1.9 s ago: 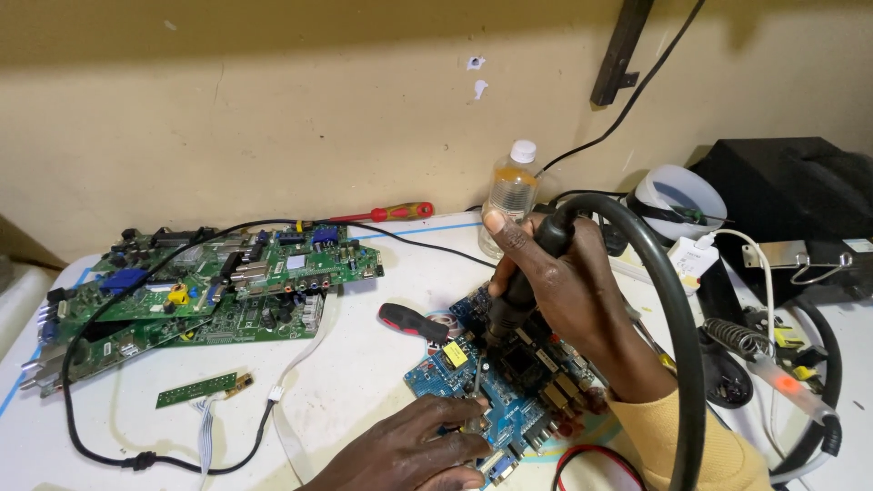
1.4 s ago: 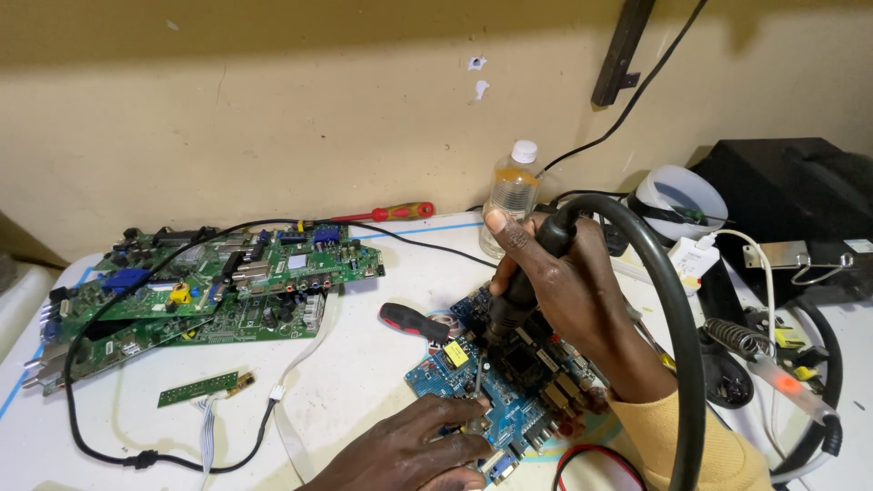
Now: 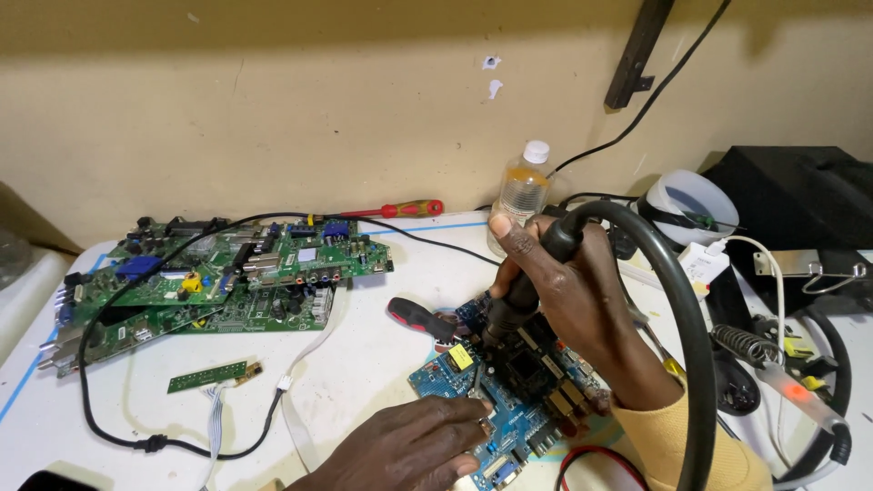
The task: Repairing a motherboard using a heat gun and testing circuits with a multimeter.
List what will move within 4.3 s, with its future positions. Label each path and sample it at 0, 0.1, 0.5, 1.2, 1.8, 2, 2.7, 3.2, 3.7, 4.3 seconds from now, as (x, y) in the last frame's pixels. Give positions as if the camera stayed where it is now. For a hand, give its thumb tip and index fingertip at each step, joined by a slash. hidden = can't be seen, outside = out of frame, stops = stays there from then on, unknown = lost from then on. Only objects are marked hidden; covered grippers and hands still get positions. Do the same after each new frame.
black heat gun with hose: (535, 277) (533, 278) (529, 281) (527, 264) (545, 198) (543, 209) (558, 247) (576, 244) (531, 269) (532, 270)
small clear-handled screwdriver: (476, 390) (478, 390) (475, 390) (479, 376) (427, 354) (443, 361) (461, 400) (458, 383) (457, 390) (460, 392)
left hand: (471, 464)/(489, 436) (470, 469)/(491, 437) (467, 464)/(491, 429) (466, 464)/(488, 431) (435, 367)/(446, 333) (450, 374)/(455, 343) (469, 412)/(477, 378) (458, 396)/(472, 362) (458, 404)/(472, 370) (460, 407)/(473, 368)
right hand: (492, 219)/(498, 294) (491, 221)/(497, 297) (485, 226)/(495, 295) (487, 284)/(497, 269) (514, 194)/(514, 194) (514, 191)/(514, 199) (528, 216)/(523, 252) (547, 207)/(546, 242) (494, 242)/(507, 272) (494, 243)/(514, 273)

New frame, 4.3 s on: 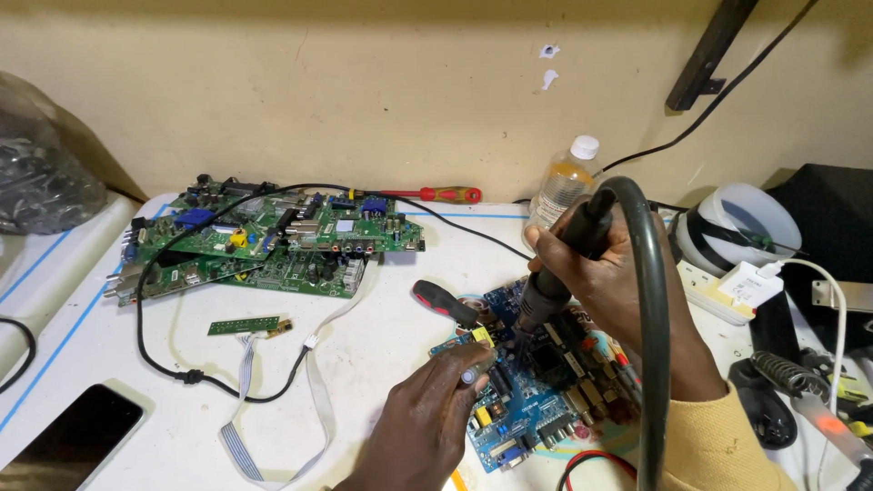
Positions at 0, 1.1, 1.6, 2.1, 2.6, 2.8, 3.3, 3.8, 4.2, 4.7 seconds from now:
right hand: (527, 229)/(544, 262) (539, 220)/(557, 244) (541, 219)/(557, 245) (537, 220)/(557, 246) (536, 221)/(550, 249) (531, 224)/(554, 257) (528, 238)/(548, 271) (524, 244)/(563, 276) (527, 244)/(571, 274) (525, 241)/(561, 274)

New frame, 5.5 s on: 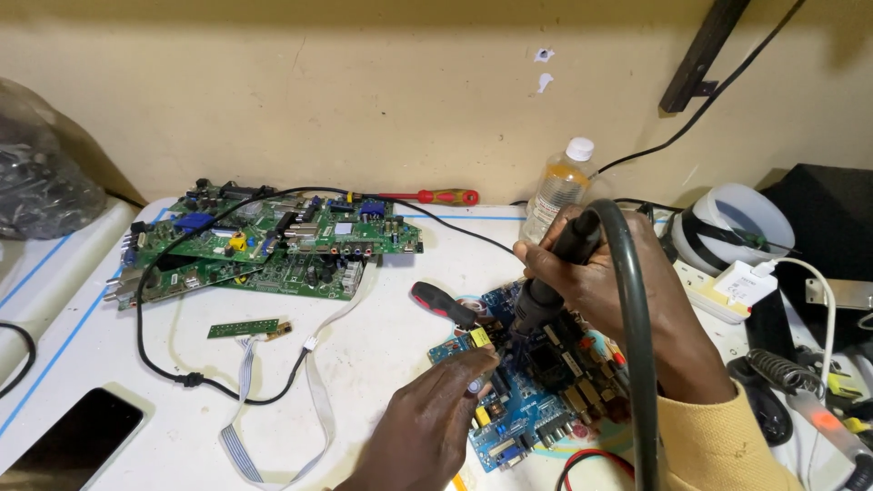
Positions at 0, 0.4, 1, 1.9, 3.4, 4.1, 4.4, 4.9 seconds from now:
black heat gun with hose: (555, 273) (558, 271) (554, 273) (552, 276) (569, 269) (560, 272) (590, 262) (628, 251)
small clear-handled screwdriver: (479, 382) (477, 381) (479, 381) (479, 382) (478, 378) (477, 376) (469, 367) (453, 330)
left hand: (474, 396)/(495, 357) (473, 392)/(493, 352) (474, 393)/(494, 357) (475, 393)/(497, 358) (475, 390)/(498, 351) (471, 387)/(495, 349) (463, 380)/(487, 346) (453, 341)/(467, 317)
right hand: (515, 245)/(562, 276) (517, 245)/(561, 275) (512, 246)/(549, 280) (512, 248)/(559, 278) (527, 243)/(567, 271) (515, 249)/(557, 277) (545, 236)/(578, 265) (591, 216)/(612, 248)

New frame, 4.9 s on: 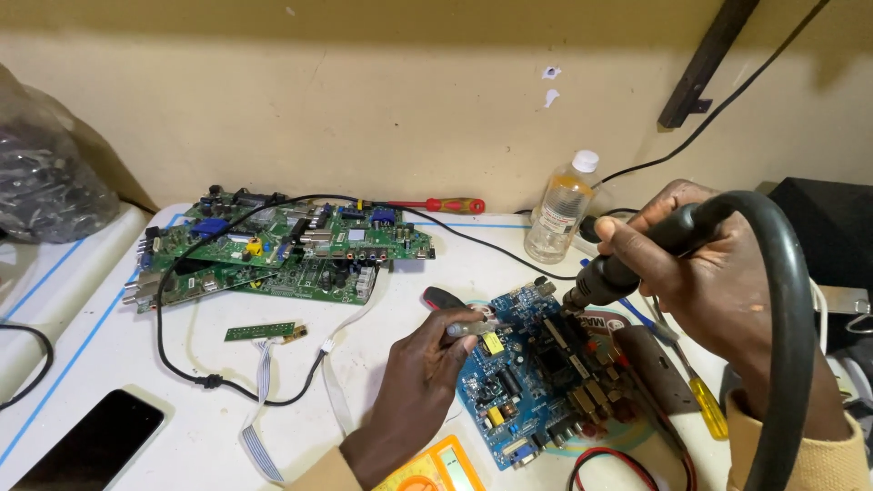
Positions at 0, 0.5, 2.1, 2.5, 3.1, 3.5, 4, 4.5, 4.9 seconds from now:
black heat gun with hose: (638, 254) (771, 281) (866, 312) stops
small clear-handled screwdriver: (472, 329) (461, 317) (433, 314) (428, 265) (454, 316) (454, 328) (452, 308) (489, 317) (613, 335)
left hand: (473, 339)/(484, 316) (461, 330)/(472, 312) (434, 323)/(434, 304) (432, 269)/(433, 256) (436, 329)/(439, 315) (435, 334)/(444, 319) (438, 306)/(453, 295) (473, 326)/(511, 315) (506, 351)/(514, 310)
right hand: (606, 220)/(625, 250) (791, 239)/(784, 255) unknown

